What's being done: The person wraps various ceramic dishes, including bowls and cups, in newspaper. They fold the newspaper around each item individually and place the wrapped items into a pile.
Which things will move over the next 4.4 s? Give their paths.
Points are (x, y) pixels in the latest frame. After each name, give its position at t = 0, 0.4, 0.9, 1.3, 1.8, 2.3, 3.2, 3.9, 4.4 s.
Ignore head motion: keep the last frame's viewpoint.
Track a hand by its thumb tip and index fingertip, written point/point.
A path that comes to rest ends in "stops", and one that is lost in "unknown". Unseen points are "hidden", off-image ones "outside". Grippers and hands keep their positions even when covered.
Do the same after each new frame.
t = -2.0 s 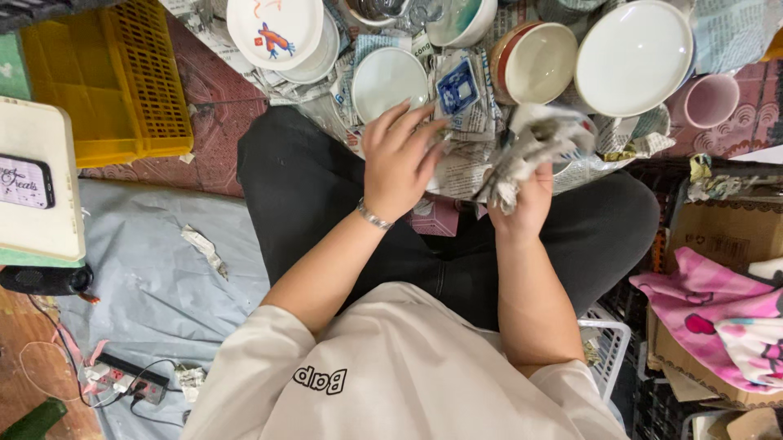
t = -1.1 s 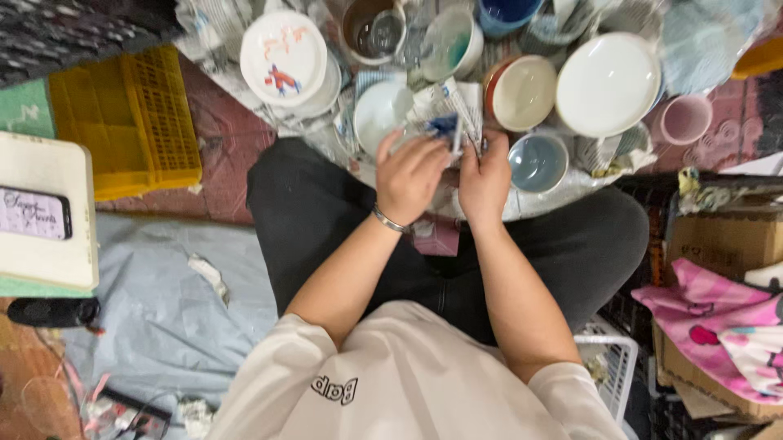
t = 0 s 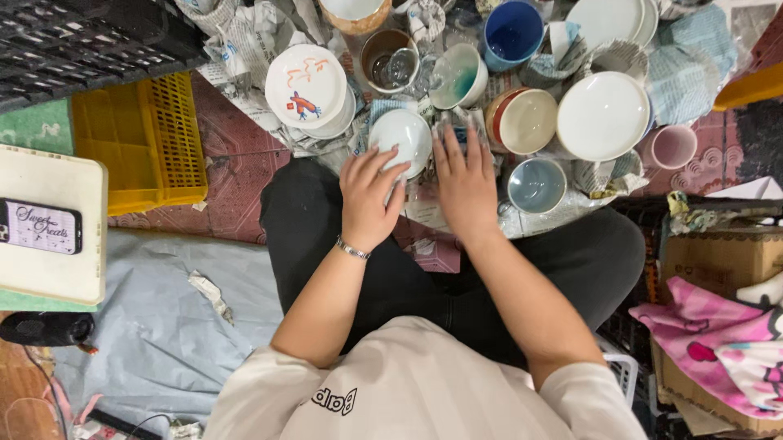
newspaper sheet with blue headline: hidden hidden (406, 23) (417, 30) (440, 28) (450, 192) (449, 232) (453, 234) (453, 225)
left hand: (400, 183)/(406, 165) (392, 177)/(395, 160) (387, 178)/(385, 159) (385, 175)/(386, 158) (384, 176)/(385, 161) (429, 212)/(407, 172) (440, 237)/(457, 201) (455, 245)/(464, 200) (444, 232)/(456, 196)
right hand: (432, 182)/(438, 137) (419, 183)/(428, 134) (431, 60)/(416, 26) (430, 79)/(426, 43) (446, 59)/(447, 30) (475, 207)/(488, 184) (461, 241)/(463, 227) (449, 253)/(464, 231) (476, 221)/(474, 195)

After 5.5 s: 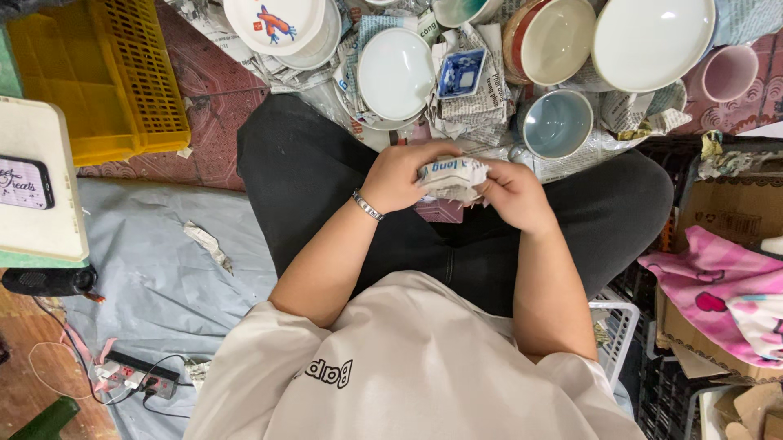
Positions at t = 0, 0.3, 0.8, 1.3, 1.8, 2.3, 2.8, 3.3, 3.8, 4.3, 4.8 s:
newspaper sheet with blue headline: (453, 178) (457, 175) (452, 176) (453, 168) (448, 178) (453, 167) (452, 170) (453, 161) (447, 150) (453, 162) (422, 188)
left hand: (447, 179)/(456, 149) (444, 175)/(461, 148) (440, 176)/(457, 150) (441, 169)/(451, 146) (440, 183)/(460, 151) (437, 169)/(451, 138) (446, 175)/(456, 143) (437, 160)/(445, 135) (430, 146)/(438, 128) (442, 174)/(450, 167) (407, 185)/(420, 170)
right hand: (471, 180)/(461, 168) (489, 164)/(487, 140) (495, 174)/(523, 153) (466, 191)/(476, 177) (455, 200)/(466, 169) (465, 189)/(491, 171) (455, 197)/(453, 169) (462, 182)/(472, 154) (482, 161)/(491, 121) (471, 165)/(474, 138) (459, 183)/(452, 156)

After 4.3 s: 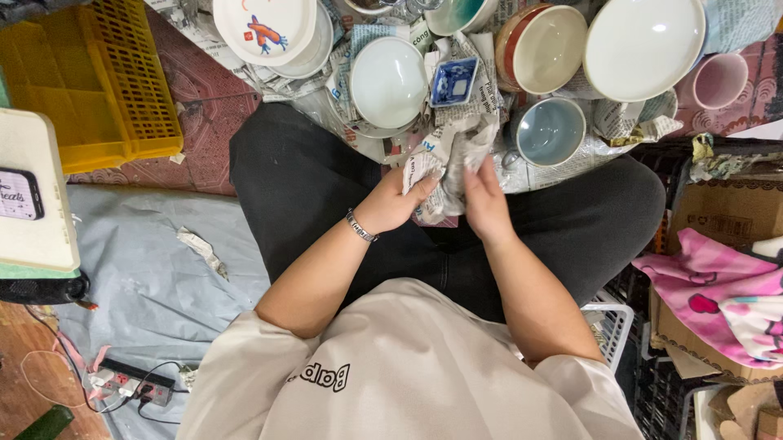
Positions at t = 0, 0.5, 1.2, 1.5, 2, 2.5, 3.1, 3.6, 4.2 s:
newspaper sheet with blue headline: (448, 165) (417, 192) (304, 225) (343, 223) (318, 209) (303, 266) (315, 239) (312, 218) (303, 241)
small clear glass: hidden hidden (533, 165) (563, 134) (550, 127) (524, 136) stops
left hand: (436, 178)/(445, 170) (401, 190)/(414, 175) (284, 233)/(272, 207) (328, 222)/(327, 195) (293, 216)/(294, 185) (308, 315)/(294, 261) (316, 325)/(323, 303) (299, 272)/(308, 268) (305, 279)/(296, 258)
right hand: (465, 168)/(468, 140) (454, 186)/(446, 159) (510, 168)/(534, 149) (527, 130)/(576, 115) (523, 131)/(592, 112) (343, 261)/(321, 219) (364, 230)/(333, 208) (370, 213)/(333, 207) (352, 263)/(342, 241)

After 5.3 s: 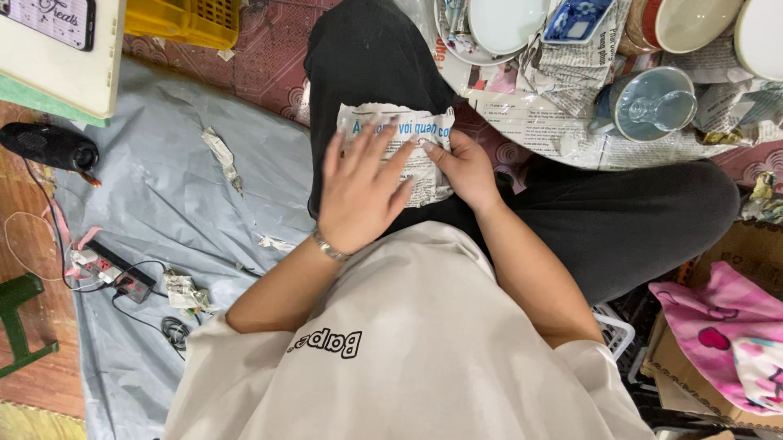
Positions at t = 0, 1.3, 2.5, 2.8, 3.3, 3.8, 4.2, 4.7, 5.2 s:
newspaper sheet with blue headline: (399, 153) (404, 152) (401, 146) (393, 149) (388, 143) (401, 122) (409, 117) (471, 128) (525, 168)
left hand: (410, 182)/(406, 138) (418, 201)/(417, 139) (383, 196)/(392, 177) (368, 172)/(375, 169) (358, 147)/(349, 148) (387, 166)/(382, 134) (389, 157)/(365, 114) (433, 171)/(422, 120) (472, 162)/(482, 157)
right hand: (427, 149)/(424, 141) (433, 138)/(431, 130) (477, 138)/(475, 118) (433, 204)/(443, 123) (433, 140)/(432, 146) (419, 116)/(427, 130) (411, 150)/(413, 146) (456, 149)/(452, 137) (532, 183)/(523, 162)

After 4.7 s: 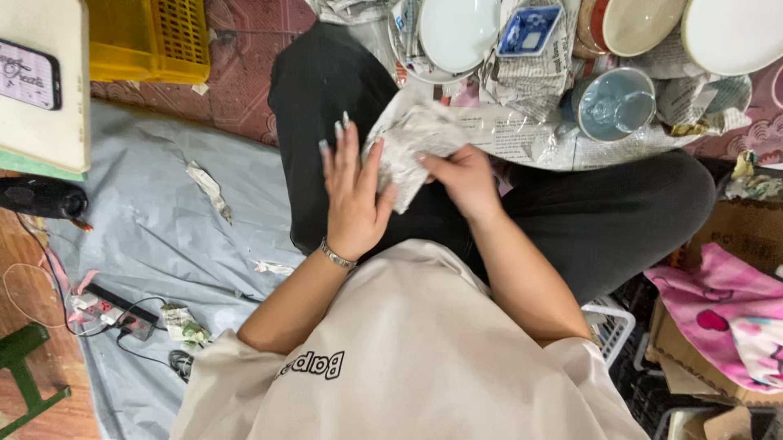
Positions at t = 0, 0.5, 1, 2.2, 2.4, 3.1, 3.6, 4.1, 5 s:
small blue-and-white square dish: (529, 31) (529, 31) (529, 31) (617, 39) (583, 19) outside outside stops
newspaper sheet with blue headline: (414, 144) (470, 176) (436, 160) (582, 1) outside outside stops
left hand: (399, 182)/(378, 136) (439, 167)/(450, 160) (422, 160)/(431, 139) (515, 45)/(488, 47) (516, 14)/(515, 0) (475, 89)/(476, 79) (460, 86)/(462, 73) (467, 88)/(474, 63) (462, 106)/(459, 45)
right hand: (421, 157)/(416, 146) (499, 180)/(485, 162) (471, 185)/(466, 143) (554, 75)/(583, 65) (532, 72)/(559, 49) (488, 64)/(525, 18) (485, 67)/(529, 14) (477, 125)/(504, 69) outside

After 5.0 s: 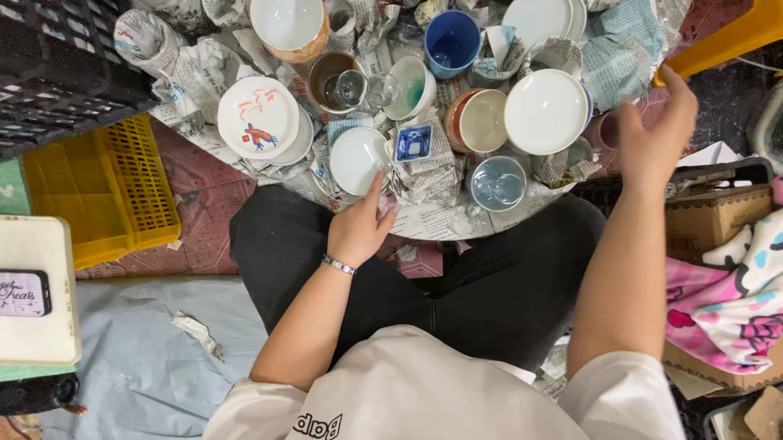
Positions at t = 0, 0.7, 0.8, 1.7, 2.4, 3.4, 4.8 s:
dish wrapped in light blue newspaper: (615, 71) (653, 56) (688, 54) (424, 221) (420, 223) (425, 221) (422, 227)
left hand: (396, 211)/(379, 169) (395, 216)/(381, 168) (396, 216)/(380, 169) (417, 229)/(407, 202) (387, 205)/(390, 207) (400, 239)/(397, 229) (398, 223)/(387, 230)
right hand: (624, 111)/(666, 75) (611, 80)/(678, 42) (652, 68)/(706, 51) (452, 218)/(455, 198) (453, 217)/(446, 203) (464, 213)/(454, 206) (462, 210)/(448, 202)

